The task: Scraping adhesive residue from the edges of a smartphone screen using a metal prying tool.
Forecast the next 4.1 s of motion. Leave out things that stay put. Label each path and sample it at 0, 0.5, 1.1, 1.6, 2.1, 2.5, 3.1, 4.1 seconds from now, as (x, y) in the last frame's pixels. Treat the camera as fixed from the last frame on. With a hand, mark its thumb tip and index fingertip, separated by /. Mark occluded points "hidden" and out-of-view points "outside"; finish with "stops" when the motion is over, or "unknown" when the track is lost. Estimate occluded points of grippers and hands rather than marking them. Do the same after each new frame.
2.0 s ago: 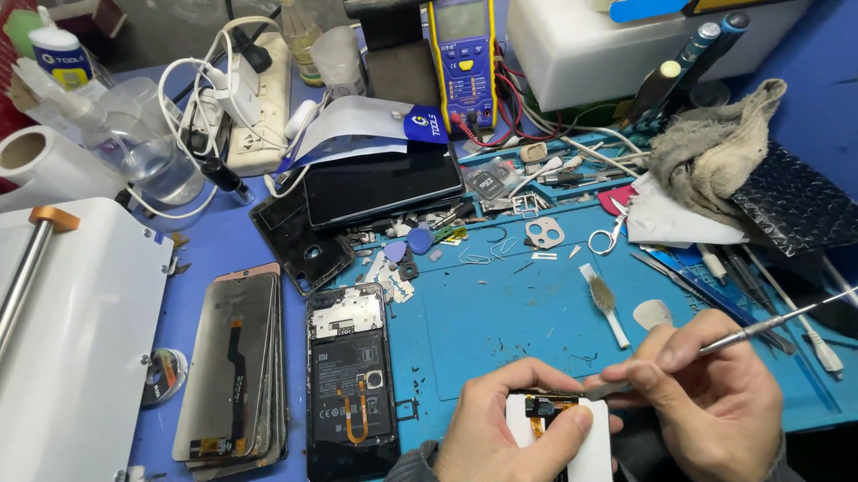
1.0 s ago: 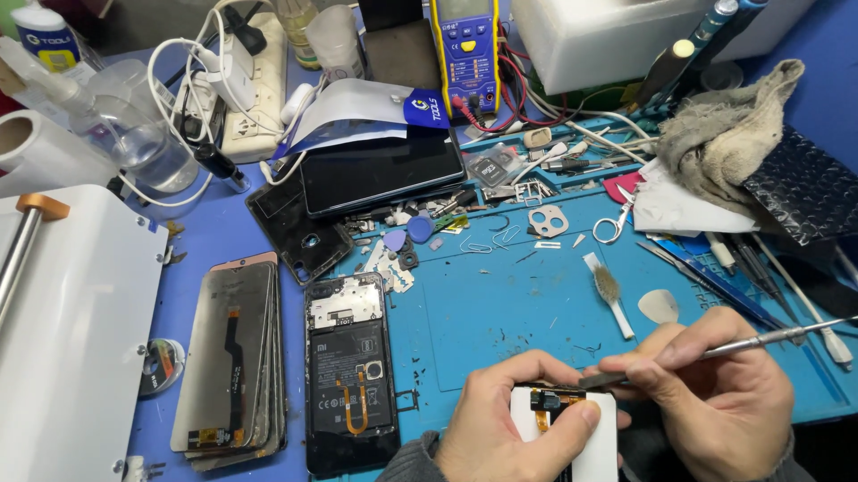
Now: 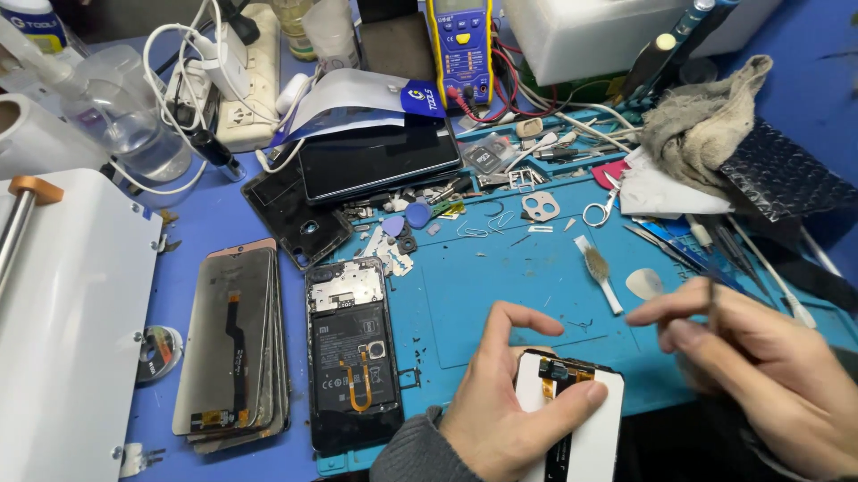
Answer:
white-backed smartphone screen: (568, 435) (567, 462) (572, 456) (571, 454) (572, 454) (567, 454) (553, 447) (563, 421)
metal prying tool: (713, 315) (629, 368) (612, 395) (612, 395) (621, 377) (664, 334) (620, 314) (632, 309)
left hand: (598, 390)/(559, 329) (607, 432)/(562, 283) (608, 430)/(552, 279) (609, 427)/(550, 280) (608, 421)/(552, 281) (603, 425)/(546, 277) (585, 387)/(545, 286) (586, 385)/(570, 330)
right hand: (682, 333)/(639, 321) (618, 403)/(623, 411) (632, 398)/(630, 396) (633, 396)/(636, 392) (638, 385)/(640, 384) (671, 343)/(678, 353) (614, 339)/(631, 323) (619, 337)/(626, 346)

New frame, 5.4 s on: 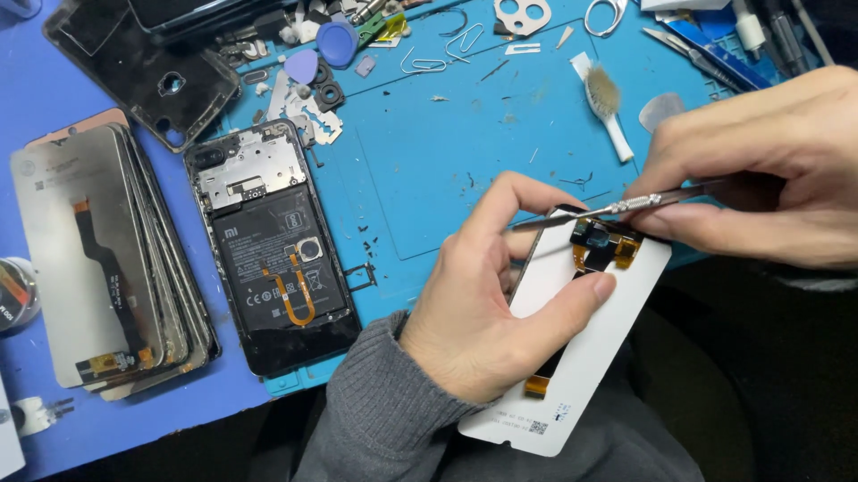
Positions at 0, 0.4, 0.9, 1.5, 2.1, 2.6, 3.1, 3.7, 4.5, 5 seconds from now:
white-backed smartphone screen: (566, 329) (567, 335) (570, 338) (562, 319) (559, 330) (557, 323) (554, 310) (552, 299) stops
metal prying tool: (637, 204) (628, 240) (674, 199) (751, 134) (644, 136) (657, 135) (661, 151) (605, 163) (666, 125) (677, 156)
left hand: (610, 279)/(578, 224) (612, 293)/(586, 229) (613, 293)/(586, 230) (583, 256)/(546, 222) (567, 238)/(536, 202) (567, 240)/(530, 199) (568, 236)/(532, 200) (567, 229)/(531, 197) (569, 237)/(531, 204) (551, 231)/(513, 195)
right hand: (635, 221)/(619, 219) (653, 214)/(646, 221) (700, 193)/(684, 193) (680, 194)/(659, 191) (599, 176)/(592, 193) (595, 182)/(599, 195) (596, 177)/(592, 188) (606, 172)/(613, 184) (595, 161)/(604, 182) (612, 175)/(604, 185)

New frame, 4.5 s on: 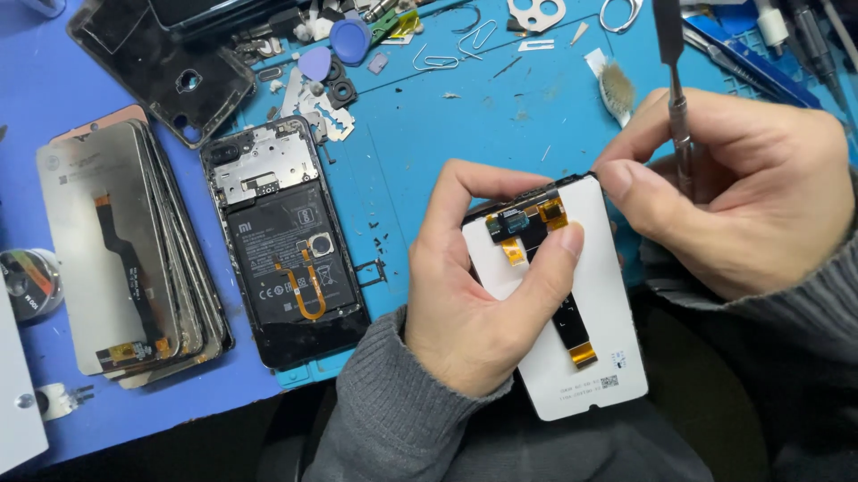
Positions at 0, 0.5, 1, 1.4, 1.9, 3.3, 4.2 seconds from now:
white-backed smartphone screen: (555, 297) (551, 297) (545, 289) (494, 227) (460, 192) (398, 194) (374, 214)
metal prying tool: (680, 120) (691, 153) (744, 175) (729, 178) (678, 171) (730, 211) (689, 253)
left hand: (576, 235)/(538, 200) (558, 229)/(520, 191) (513, 208)/(477, 174) (438, 193)/(382, 176) (511, 218)/(438, 127) (521, 202)/(506, 173) (529, 220)/(479, 192)
right hand: (605, 157)/(614, 179) (622, 172)/(614, 182) (804, 158)/(781, 113) (656, 199)/(632, 179) (619, 202)/(591, 198) (666, 193)/(654, 197) (691, 285)/(623, 250)

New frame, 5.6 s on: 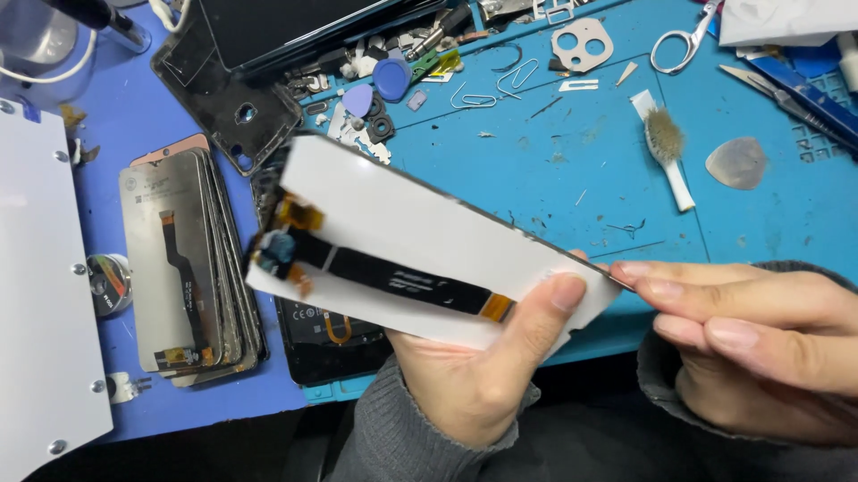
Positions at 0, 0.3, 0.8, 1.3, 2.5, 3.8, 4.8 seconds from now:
white-backed smartphone screen: (422, 254) (413, 254) (421, 255) (409, 258) (417, 251) (437, 252) (468, 236)
metal prying tool: (737, 319) (740, 323) (740, 322) (740, 329) (737, 321) (728, 272) (645, 342)
left hand: (569, 279)/(569, 270) (557, 274)/(544, 265) (573, 283)/(563, 271) (558, 277)/(540, 262) (555, 275)/(554, 270) (577, 301)/(554, 289) (603, 291)/(561, 287)
right hand: (724, 393)/(696, 316) (753, 407)/(699, 322) (728, 396)/(671, 323) (716, 396)/(698, 332) (731, 366)/(657, 311) (650, 306)/(626, 283) (662, 295)/(655, 287)

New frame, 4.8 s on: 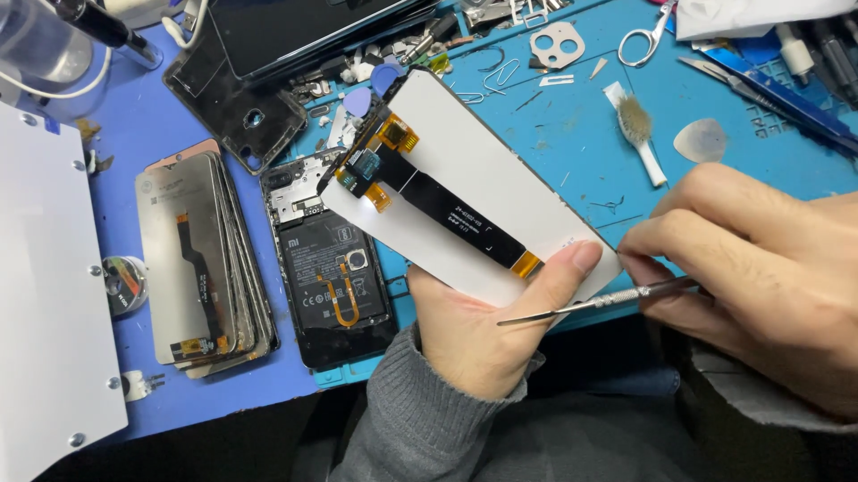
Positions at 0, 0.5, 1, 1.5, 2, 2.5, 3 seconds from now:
white-backed smartphone screen: (465, 205) (465, 200) (459, 206) (458, 205) (441, 209) (439, 214) (437, 229)
metal prying tool: (627, 295) (706, 230) (713, 214) (687, 240) (709, 211) (670, 218) (615, 237)
left hand: (586, 243)/(549, 245) (586, 243)/(561, 245) (575, 246)/(546, 239) (576, 244)/(546, 241) (543, 229)/(524, 232) (554, 230)/(520, 235) (550, 231)/(512, 227)
right hand: (639, 251)/(633, 244) (696, 242)/(694, 258) (639, 248)/(619, 236) (629, 247)/(621, 257) (629, 230)/(612, 234) (618, 243)/(627, 252) (613, 238)/(605, 226)

